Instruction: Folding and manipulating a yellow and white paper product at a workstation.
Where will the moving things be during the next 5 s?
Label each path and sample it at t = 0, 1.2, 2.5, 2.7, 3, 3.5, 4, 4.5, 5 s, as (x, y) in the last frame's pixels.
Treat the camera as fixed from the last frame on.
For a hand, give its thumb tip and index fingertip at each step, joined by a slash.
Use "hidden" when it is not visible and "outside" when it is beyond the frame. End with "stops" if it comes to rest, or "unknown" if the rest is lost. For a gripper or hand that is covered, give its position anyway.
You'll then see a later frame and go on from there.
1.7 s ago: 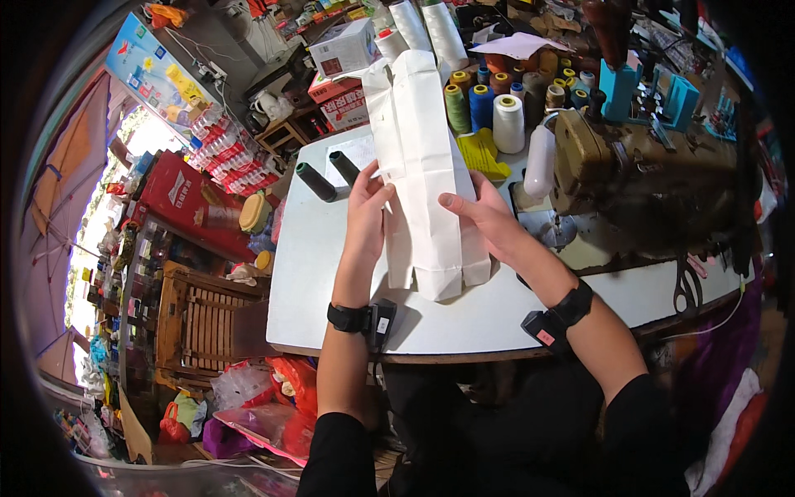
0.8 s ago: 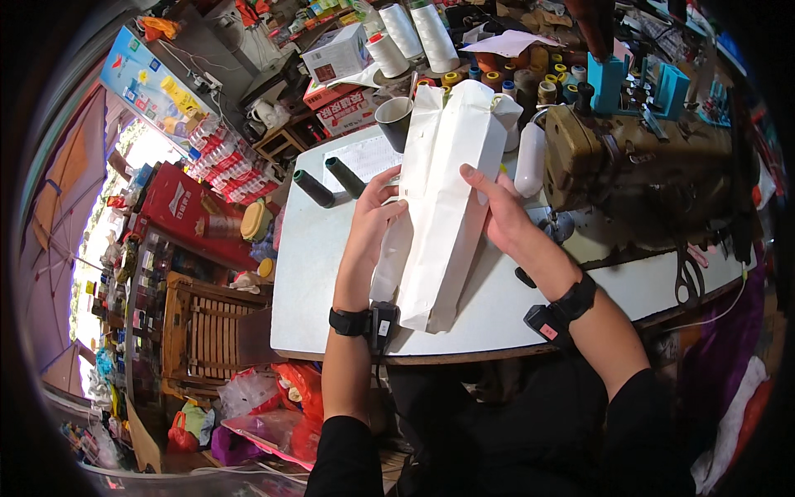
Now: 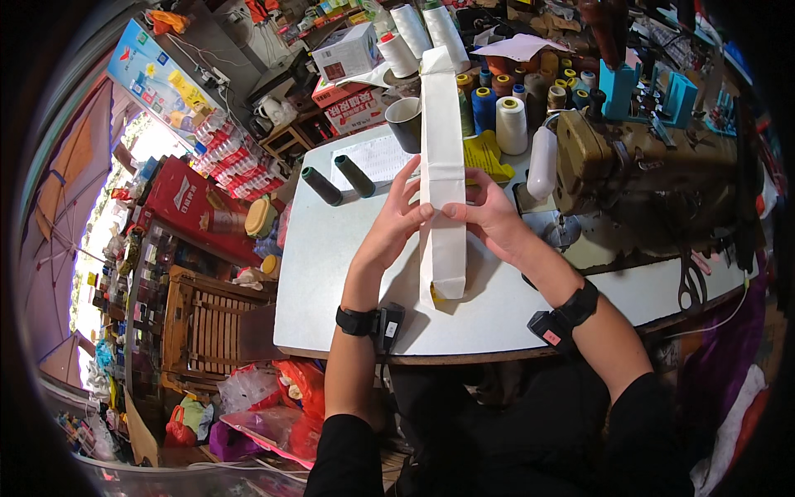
flattened yellow and white paper carton: (442, 176) (443, 174) (441, 168) (438, 169) (431, 182) (434, 178) (431, 180) (411, 171) (397, 176)
left hand: (433, 201)/(416, 158) (429, 192)/(409, 160) (433, 190)/(432, 169) (432, 189)/(430, 169) (435, 199)/(441, 176) (430, 198)/(429, 167) (435, 208)/(430, 170) (413, 186)/(408, 157) (406, 184)/(408, 166)
right hand: (449, 204)/(457, 172) (462, 197)/(470, 160) (464, 179)/(454, 177) (463, 183)/(456, 185) (456, 191)/(457, 193) (449, 196)/(454, 172) (448, 199)/(442, 185) (441, 213)/(433, 197) (437, 218)/(432, 208)

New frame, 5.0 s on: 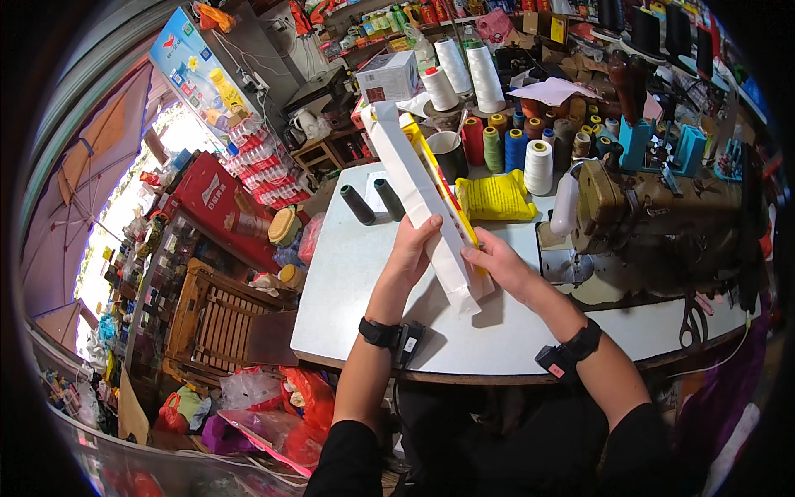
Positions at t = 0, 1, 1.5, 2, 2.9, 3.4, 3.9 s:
left hand: (438, 213)/(439, 197) (436, 207)/(439, 198) (435, 206)/(439, 198) (437, 207)/(440, 198) (439, 209)/(438, 199) (434, 200)/(412, 182) outside
right hand: (462, 248)/(457, 238) (451, 264)/(451, 256) (450, 265)/(452, 255) (450, 265)/(450, 253) (449, 266)/(450, 254) (469, 252)/(458, 231) (459, 256)/(450, 238)

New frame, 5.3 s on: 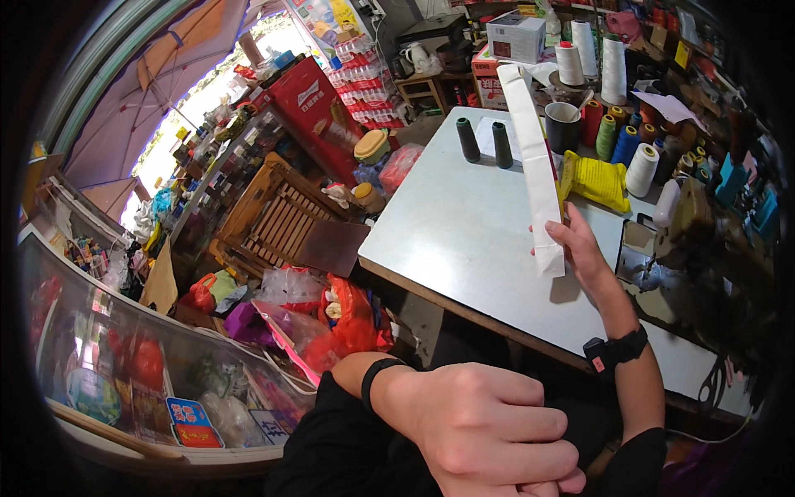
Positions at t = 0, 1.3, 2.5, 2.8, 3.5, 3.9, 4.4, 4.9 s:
flattened yellow and white paper carton: (537, 168) (538, 166) (537, 168) (537, 167) (538, 168) (540, 168) (562, 163) (555, 167)
left hand: (583, 459)/(522, 457) (555, 455)/(543, 445) (569, 448)/(542, 440) (592, 464)/(505, 474) (587, 478)/(505, 475) (571, 326)/(566, 322) (528, 151)/(518, 151) (552, 173)/(540, 156)
right hand: (552, 222)/(547, 203) (551, 219)/(547, 203) (549, 219)/(546, 202) (551, 220)/(548, 199) (550, 220)/(548, 200) (553, 217)/(547, 198) (562, 208)/(562, 195) (570, 205)/(572, 183)

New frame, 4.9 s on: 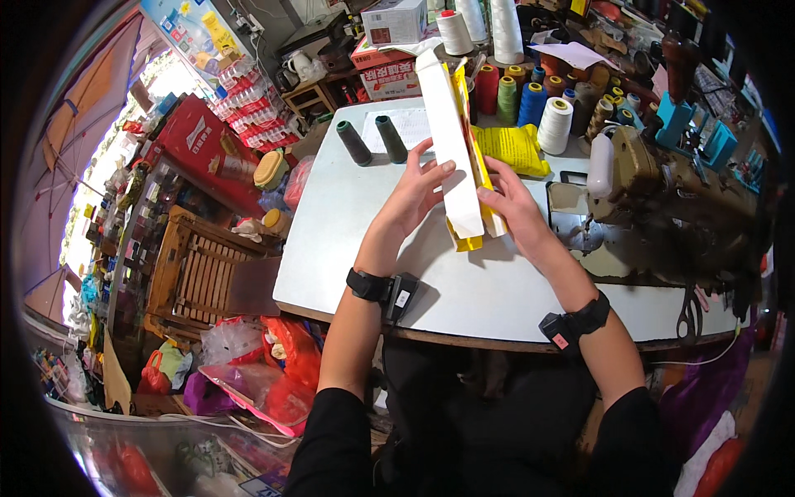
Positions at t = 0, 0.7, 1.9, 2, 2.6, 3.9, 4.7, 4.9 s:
left hand: (453, 158)/(437, 140) (450, 180)/(437, 137) (447, 173)/(449, 133) (449, 174)/(449, 132) (446, 166)/(434, 130) (447, 168)/(434, 135) (418, 149)/(444, 150) (425, 145)/(440, 135)
right hand: (482, 187)/(479, 160) (495, 173)/(490, 157) (484, 182)/(472, 174) (485, 182)/(473, 173) (508, 162)/(492, 156) (492, 177)/(475, 169) (480, 191)/(463, 185) (484, 185)/(468, 179)

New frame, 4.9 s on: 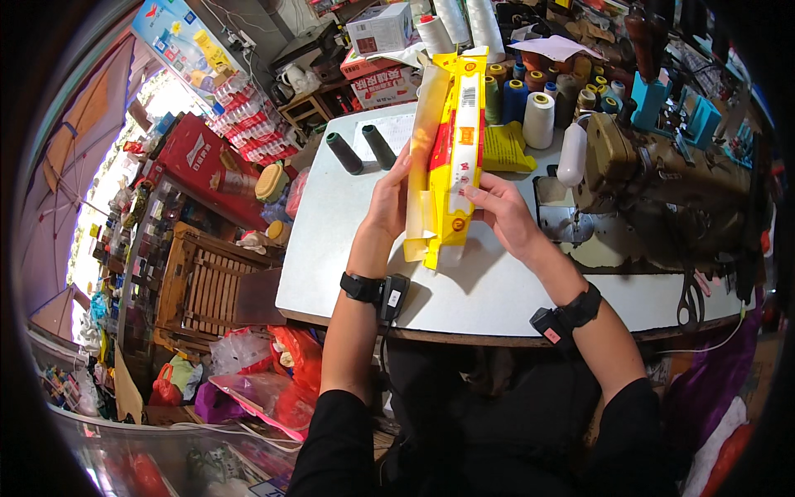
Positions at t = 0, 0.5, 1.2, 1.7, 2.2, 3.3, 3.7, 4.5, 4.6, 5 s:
flattened yellow and white paper carton: (446, 162) (454, 178) (454, 189) (428, 174) (435, 178) (438, 181) stops
left hand: (409, 150)/(426, 139) (436, 169)/(435, 152) (423, 154)/(435, 161) (400, 147)/(408, 140) (405, 156)/(413, 146) (386, 144)/(377, 127) (499, 326)/(487, 325) (559, 475)/(491, 496) (560, 483)/(495, 496) (558, 485)/outside
right hand: (469, 184)/(453, 180) (463, 192)/(458, 174) (468, 204)/(459, 184) (487, 165)/(456, 172) (493, 165)/(453, 174) (452, 203)/(443, 205) (454, 203)/(447, 205) stops

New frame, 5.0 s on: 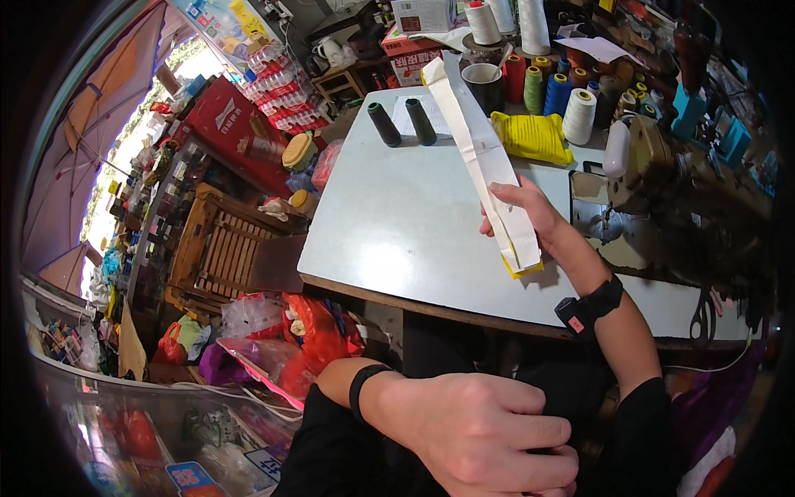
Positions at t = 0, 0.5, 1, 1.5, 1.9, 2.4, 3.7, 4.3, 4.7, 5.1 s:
flattened yellow and white paper carton: (484, 162) (484, 162) (485, 162) (484, 163) (484, 163) (497, 157) (493, 164) (473, 163) (473, 165) (465, 160)
left hand: (581, 469)/(520, 479) (560, 461)/(545, 438) (580, 467)/(511, 474) (577, 473)/(515, 478) (558, 474)/(543, 453) (469, 107)/(454, 111) (488, 139)/(481, 129) (465, 121)/(480, 117) (462, 121)/(475, 117) (437, 113)/(462, 107)
right hand: (495, 183)/(487, 184) (496, 183)/(487, 185) (495, 183)/(488, 183) (495, 185)/(486, 186) (494, 184)/(486, 185) (501, 179)/(491, 172) (507, 165)/(499, 155) (495, 180)/(486, 164) (492, 190)/(481, 173) (489, 222)/(474, 185)

